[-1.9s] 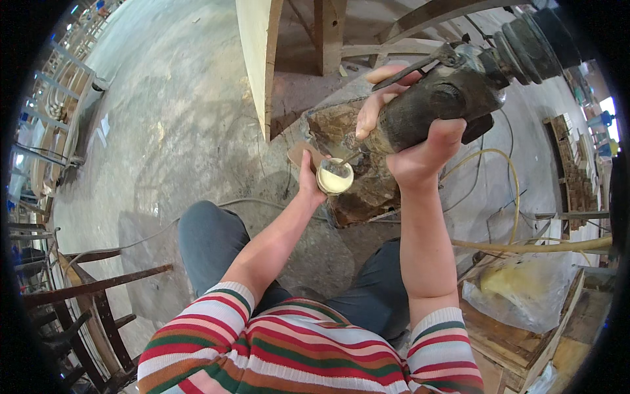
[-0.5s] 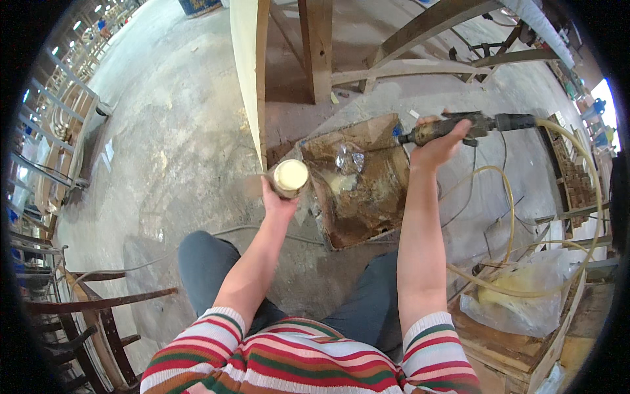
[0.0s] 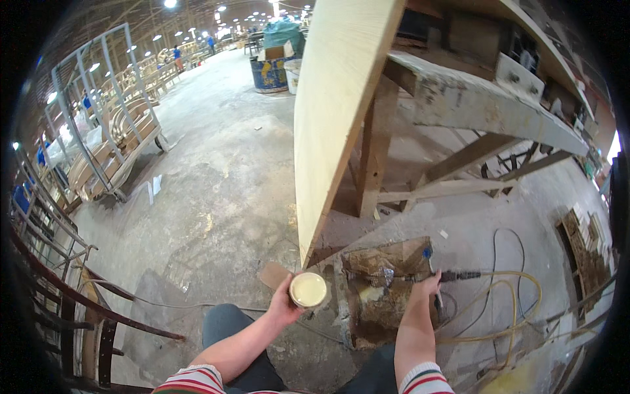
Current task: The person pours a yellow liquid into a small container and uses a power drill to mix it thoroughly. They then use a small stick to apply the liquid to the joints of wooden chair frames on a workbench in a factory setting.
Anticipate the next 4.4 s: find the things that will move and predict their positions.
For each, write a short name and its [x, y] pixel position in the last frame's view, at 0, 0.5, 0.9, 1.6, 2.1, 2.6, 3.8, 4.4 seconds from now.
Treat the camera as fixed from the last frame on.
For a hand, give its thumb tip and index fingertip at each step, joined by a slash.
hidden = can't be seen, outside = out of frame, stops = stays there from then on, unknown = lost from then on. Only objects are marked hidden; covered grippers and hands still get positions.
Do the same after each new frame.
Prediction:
small glue cup with flat brown handle: [307, 291] [304, 356] outside hidden hidden hidden hidden hidden
left hand: [296, 272]/[310, 271] [306, 331]/[321, 335] outside unknown
right hand: [454, 264]/[450, 267] [402, 327]/[398, 330] outside outside unknown

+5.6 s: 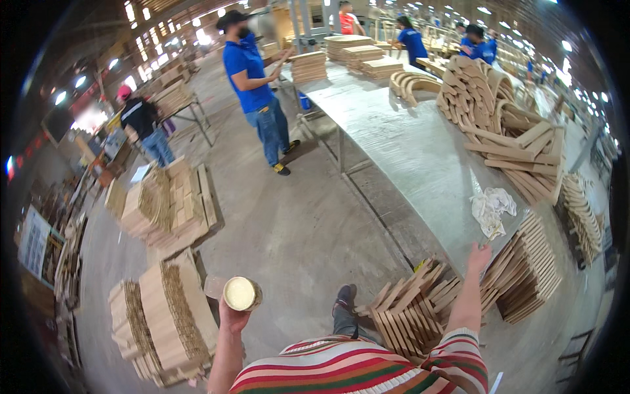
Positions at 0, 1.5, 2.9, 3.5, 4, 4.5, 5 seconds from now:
small glue cup with flat brown handle: [240, 294] [406, 199] [447, 229] [447, 233] [458, 231] stops
thin wooden stick: hidden [424, 173] [469, 240] [477, 217] [475, 207] [484, 205] [484, 202]
left hand: [225, 290]/[238, 283] [414, 182]/[414, 192] [458, 218]/[452, 227] [461, 224]/[455, 232] [469, 221]/[465, 232] [475, 219]/[471, 230] [474, 223]/[469, 234]
right hand: [473, 242]/[483, 244] [423, 168]/[425, 173] [478, 242]/[473, 241] [480, 216]/[477, 220] [478, 205]/[476, 209] [484, 203]/[482, 205] [480, 200]/[479, 202]

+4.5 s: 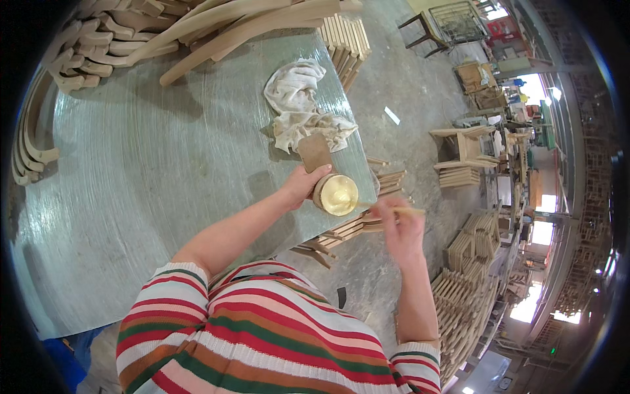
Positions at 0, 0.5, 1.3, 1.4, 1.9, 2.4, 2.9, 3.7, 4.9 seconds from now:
small glue cup with flat brown handle: [336, 194] [337, 197] [336, 200] [339, 200] [333, 212] [336, 230] [360, 264] [362, 279] [372, 244]
thin wooden stick: [387, 208] [383, 205] [379, 219] [385, 212] [389, 219] [398, 241] [409, 278] [406, 293] [408, 279]
left hand: [330, 166]/[331, 172] [332, 169]/[332, 175] [333, 172]/[333, 179] [335, 173]/[335, 180] [331, 185]/[330, 189] [333, 212]/[331, 214] [362, 249]/[358, 249] [366, 266]/[359, 266] [369, 230]/[368, 232]
right hand: [382, 203]/[378, 203] [375, 209]/[375, 209] [375, 218]/[376, 215] [373, 217]/[374, 215] [386, 216]/[381, 218] [402, 238]/[395, 240] [416, 275]/[410, 276] [413, 291]/[407, 292] [407, 281]/[405, 278]

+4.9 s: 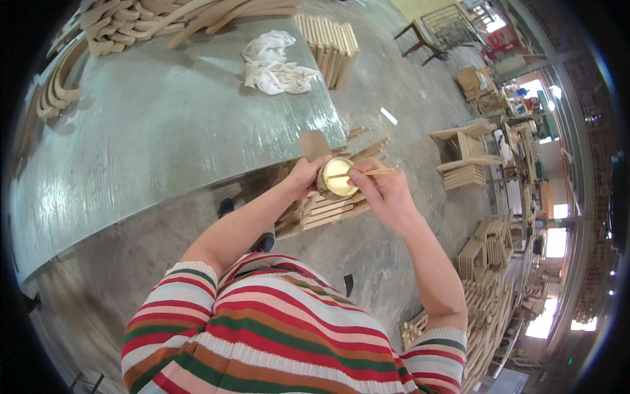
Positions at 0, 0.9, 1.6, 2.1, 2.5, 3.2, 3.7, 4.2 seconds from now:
small glue cup with flat brown handle: [338, 178] [278, 109] [268, 97] [270, 108] [274, 114] [269, 107] [267, 100] [267, 100]
thin wooden stick: [362, 173] [304, 77] [317, 89] [318, 106] [315, 88] [309, 87] [307, 122] [304, 119]
left hand: [329, 155]/[332, 165] [273, 95]/[276, 107] [266, 90]/[270, 100] [270, 101]/[273, 111] [279, 104]/[282, 115] [272, 97]/[274, 107] [235, 90]/[226, 102] [212, 177]/[209, 186]
right hand: [360, 174]/[359, 175] [303, 81]/[304, 86] [335, 92]/[327, 96] [331, 110]/[325, 113] [321, 99]/[323, 100] [322, 99]/[320, 99] [322, 130]/[315, 132] [306, 232]/[310, 226]

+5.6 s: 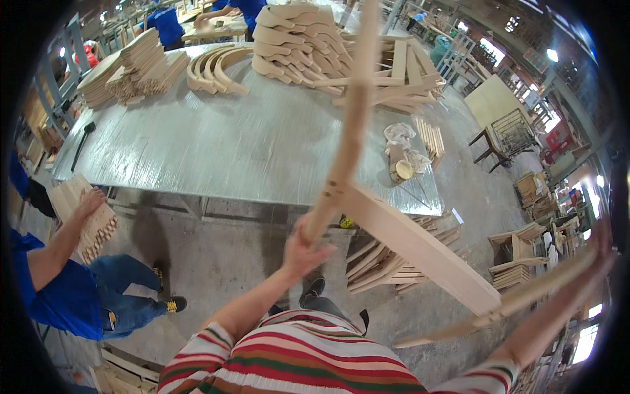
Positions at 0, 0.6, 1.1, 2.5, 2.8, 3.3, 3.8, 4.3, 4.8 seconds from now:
small glue cup with flat brown handle: [402, 170] [402, 170] [402, 170] [402, 170] [402, 170] [402, 170] [399, 175] [336, 169] [244, 162]
thin wooden stick: [421, 191] [421, 191] [421, 191] [421, 191] [421, 191] [421, 191] [436, 168] [357, 139] [270, 127]
H-shaped wooden chair back frame: [418, 246] [303, 166] [304, 162] [299, 159] stops
U-shaped wooden chair front frame: [399, 61] [399, 61] [399, 61] [281, 125] [289, 129] stops
left hand: [333, 245]/[316, 217] [250, 202]/[239, 194] [334, 94]/[340, 80] [219, 185]/[215, 182] [227, 182]/[220, 165] [377, 160]/[373, 161] [388, 167]/[385, 171] [321, 164]/[332, 169] [230, 165]/[242, 164]

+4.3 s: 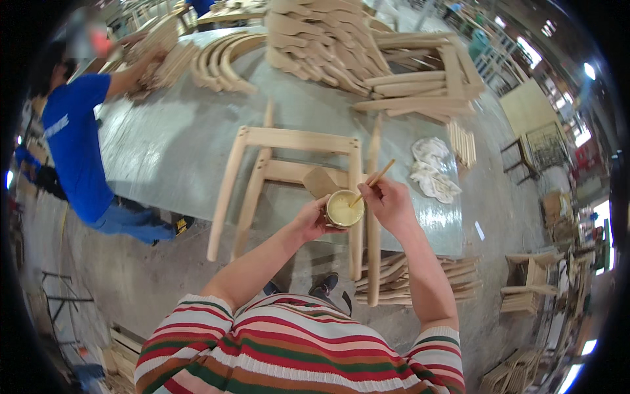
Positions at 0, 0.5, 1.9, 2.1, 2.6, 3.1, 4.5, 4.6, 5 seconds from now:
small glue cup with flat brown handle: [344, 209] [234, 198] [230, 182] [229, 184] [230, 185] [231, 184] [241, 176] [240, 186] [245, 201]
thin wooden stick: [372, 183] [261, 162] [251, 106] [247, 108] [247, 108] [251, 107] [285, 142] [285, 139] [270, 144]
left hand: [329, 194]/[342, 199] [223, 191]/[237, 189] [220, 186]/[233, 180] [219, 188]/[232, 183] [219, 190]/[232, 185] [220, 188]/[233, 184] [231, 180]/[241, 177] [229, 188]/[240, 185] [234, 203]/[247, 200]
right hand: [364, 186]/[369, 186] [257, 161]/[261, 166] [244, 112]/[250, 112] [241, 115]/[247, 115] [241, 115]/[245, 114] [244, 116]/[249, 113] [289, 138]/[289, 140] [283, 137]/[284, 140] [264, 149]/[269, 148]

